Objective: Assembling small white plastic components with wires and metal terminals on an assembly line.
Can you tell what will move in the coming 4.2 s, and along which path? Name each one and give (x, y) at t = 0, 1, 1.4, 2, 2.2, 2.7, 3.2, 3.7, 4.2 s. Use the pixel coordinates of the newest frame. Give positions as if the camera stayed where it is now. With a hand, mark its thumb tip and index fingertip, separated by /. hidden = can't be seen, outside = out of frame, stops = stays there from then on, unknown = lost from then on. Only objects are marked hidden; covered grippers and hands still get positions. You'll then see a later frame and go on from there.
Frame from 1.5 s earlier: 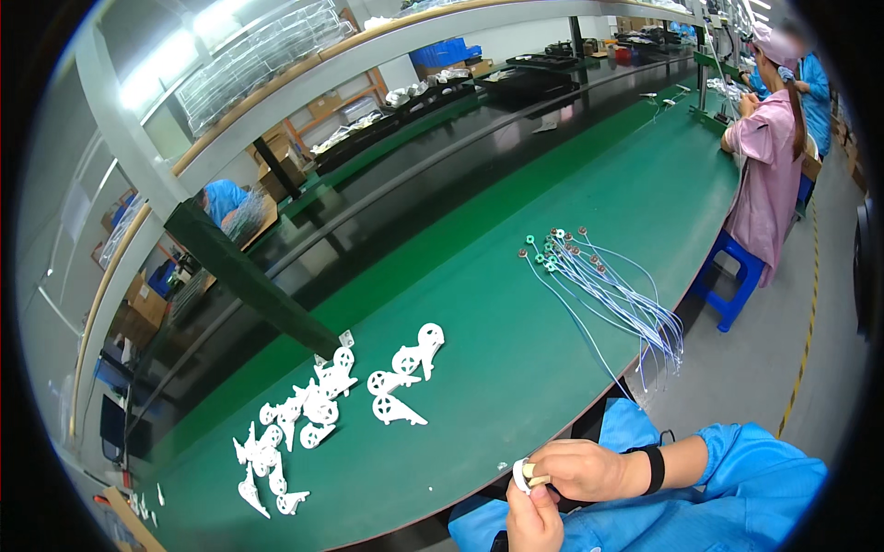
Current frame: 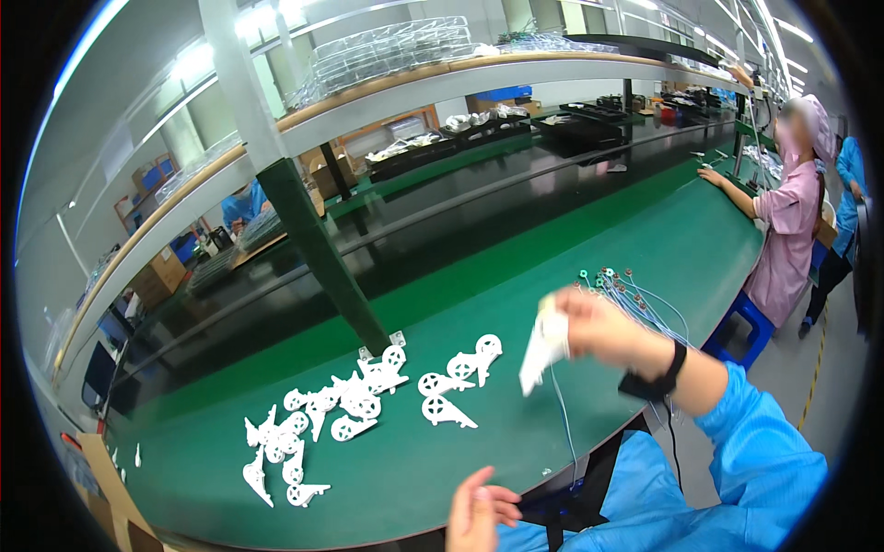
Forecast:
white plastic housing with blue wire: (546, 342) (534, 219) stops
white plastic housing: (443, 411) (458, 435) (547, 527) (545, 512) (543, 512) (489, 546) (474, 544) (551, 515) (572, 487)
blue wire with round terminal: (565, 414) (595, 351) (593, 394) (593, 422) (591, 425) (588, 472) (595, 472) (562, 517) (562, 505)
left hand: (481, 490)/(488, 470) (466, 454)/(442, 427) (543, 546)/(535, 522) (556, 527)/(549, 515) (558, 527)/(556, 520) outside outside (541, 535)/(534, 512) (553, 518)/(542, 496)
right hand: (555, 332)/(542, 318) (601, 360)/(609, 363) (624, 424)/(638, 432) (583, 491)/(571, 495) (573, 501)/(563, 502) (618, 442)/(608, 443) (643, 449)/(632, 435) (575, 532)/(569, 514) (577, 507)/(570, 495)

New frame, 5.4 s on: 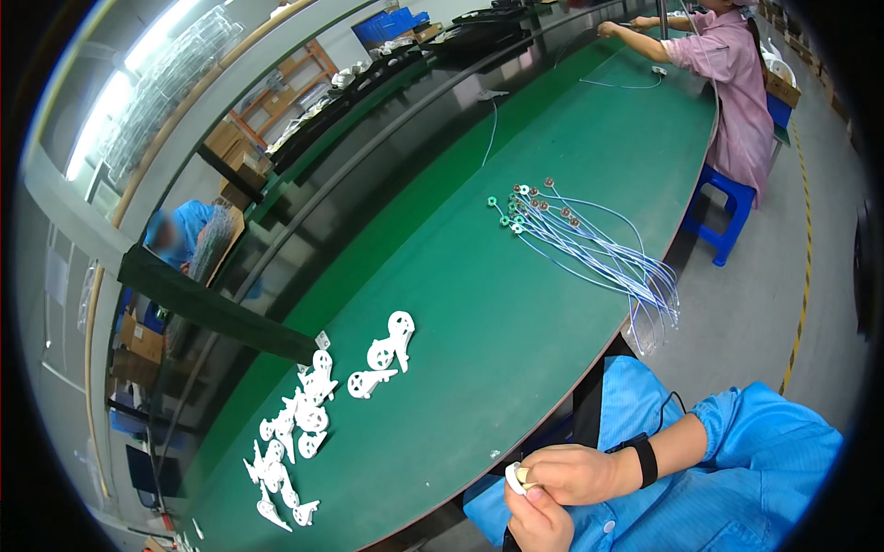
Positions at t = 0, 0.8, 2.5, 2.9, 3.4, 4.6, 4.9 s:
white plastic housing: (515, 479) (511, 485) (423, 156) stops
blue wire with round terminal: hidden (508, 481) (412, 236) stops
white plastic housing: (367, 382) (367, 382) (367, 382) (366, 384) (363, 416) (510, 467) (509, 467)
blue wire with round terminal: hidden hidden hidden hidden (560, 221) (615, 171) (642, 134)
left hand: (534, 489)/(514, 472) (498, 487)/(532, 484) (390, 482)/(390, 465) (384, 382)/(361, 372) (382, 428)/(373, 425) (534, 494)/(517, 468) (534, 492)/(517, 466)
right hand: (533, 487)/(528, 480) (536, 487)/(511, 475) (515, 285)/(508, 270) (626, 319)/(622, 317) (568, 226)/(572, 226) (617, 181)/(617, 176) (644, 136)/(643, 147)

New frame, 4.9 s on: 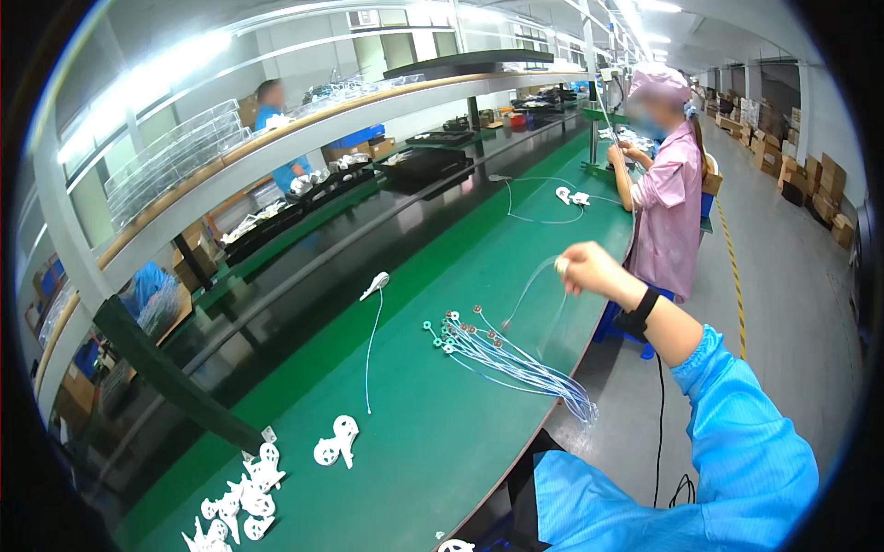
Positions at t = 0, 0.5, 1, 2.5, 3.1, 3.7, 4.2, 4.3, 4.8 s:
white plastic housing: (456, 546) (466, 537) outside outside outside outside (480, 543) stops
blue wire with round terminal: (557, 261) (546, 331) (491, 474) (482, 534) (436, 519) outside (498, 536) (493, 537) (483, 542)
left hand: outside/(463, 548) (495, 546)/(471, 530) outside outside outside outside outside/(473, 541) outside/(468, 539) outside/(475, 536)
right hand: (558, 263)/(558, 272) (555, 332)/(543, 341) (494, 461)/(483, 465) (494, 507)/(477, 510) (473, 481)/(460, 464) (526, 545)/(507, 528) (506, 547)/(499, 531) (502, 547)/(496, 531) (500, 544)/(490, 531)

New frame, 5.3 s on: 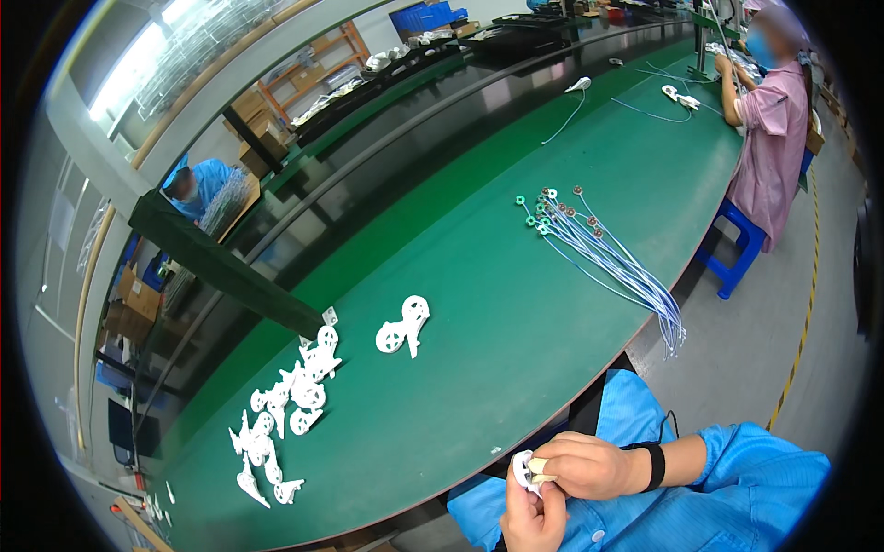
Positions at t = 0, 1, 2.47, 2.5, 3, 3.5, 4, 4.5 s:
white plastic housing: (526, 471) (526, 478) (524, 482) (523, 482) (519, 473) (486, 481) (478, 466) (464, 149)
blue wire with round terminal: (530, 471) hidden hidden hidden hidden hidden hidden (420, 214)
left hand: (547, 486)/(522, 462) (550, 488)/(516, 466) (543, 496)/(534, 467) (543, 496)/(534, 467) (529, 489)/(527, 461) (503, 494)/(495, 469) (490, 484)/(480, 458) (390, 509)/(363, 483)
right hand: (546, 475)/(544, 469) (534, 471)/(530, 471) (548, 483)/(532, 479) (549, 483)/(532, 479) (543, 468)/(523, 460) (509, 484)/(482, 479) (486, 475)/(474, 467) (464, 156)/(470, 152)

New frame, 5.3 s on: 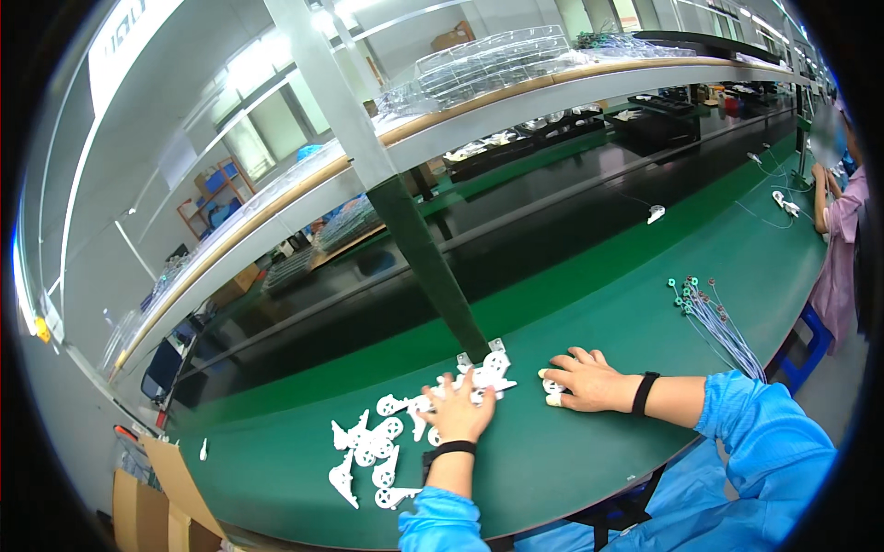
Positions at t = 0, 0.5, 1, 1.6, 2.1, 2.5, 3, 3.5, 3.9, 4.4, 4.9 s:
white plastic housing: (575, 366) (569, 370) (596, 368) (598, 366) (603, 370) (605, 368) (671, 347) stops
bunch of white plastic housings: (460, 393) (514, 415) (526, 411) (563, 402) (545, 416) (548, 414) (631, 379) (626, 384) stops
bunch of white plastic housings: (370, 455) (370, 455) (378, 454) (481, 424) (484, 427) (480, 431) (533, 416) (528, 399) (527, 408) stops
white plastic housing: hidden hidden hidden hidden hidden hidden hidden (682, 377) (682, 377) (669, 376) (680, 470)
left hand: (494, 392)/(471, 373) (557, 420)/(533, 385) (389, 428)/(366, 413) (497, 423)/(479, 401) (365, 467)/(341, 453) (456, 450)/(434, 430) (522, 435)/(497, 405) (562, 436)/(547, 411) (667, 421)/(661, 414) (668, 379)/(665, 354) (664, 460)/(662, 447)
right hand: (555, 401)/(545, 373) (570, 406)/(553, 374) (550, 420)/(535, 388) (593, 402)/(582, 371) (547, 442)/(524, 413) (562, 431)/(544, 401) (639, 404)/(627, 371) (678, 389)/(673, 365) (744, 342)/(742, 344) (735, 326)/(738, 332) (726, 312)/(733, 320)

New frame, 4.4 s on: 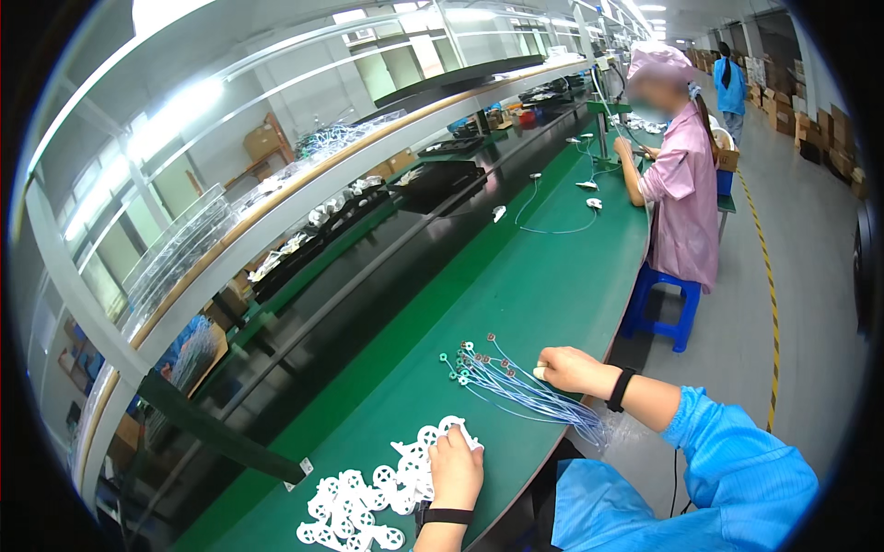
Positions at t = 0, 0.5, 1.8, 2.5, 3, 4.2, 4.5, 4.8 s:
white plastic housing: (467, 450) (501, 537) outside outside outside outside outside outside
blue wire with round terminal: (536, 375) (529, 360) (632, 228) (513, 510) (488, 534) outside outside outside
left hand: (473, 448)/(458, 428) (488, 528)/(483, 516) outside outside outside outside outside outside
right hand: (537, 369)/(547, 370) (525, 356)/(538, 360) (632, 227)/(624, 226) (578, 441)/(555, 447) (543, 477)/(525, 478) (498, 551)/outside (493, 528)/(475, 524) (498, 534)/(479, 516)

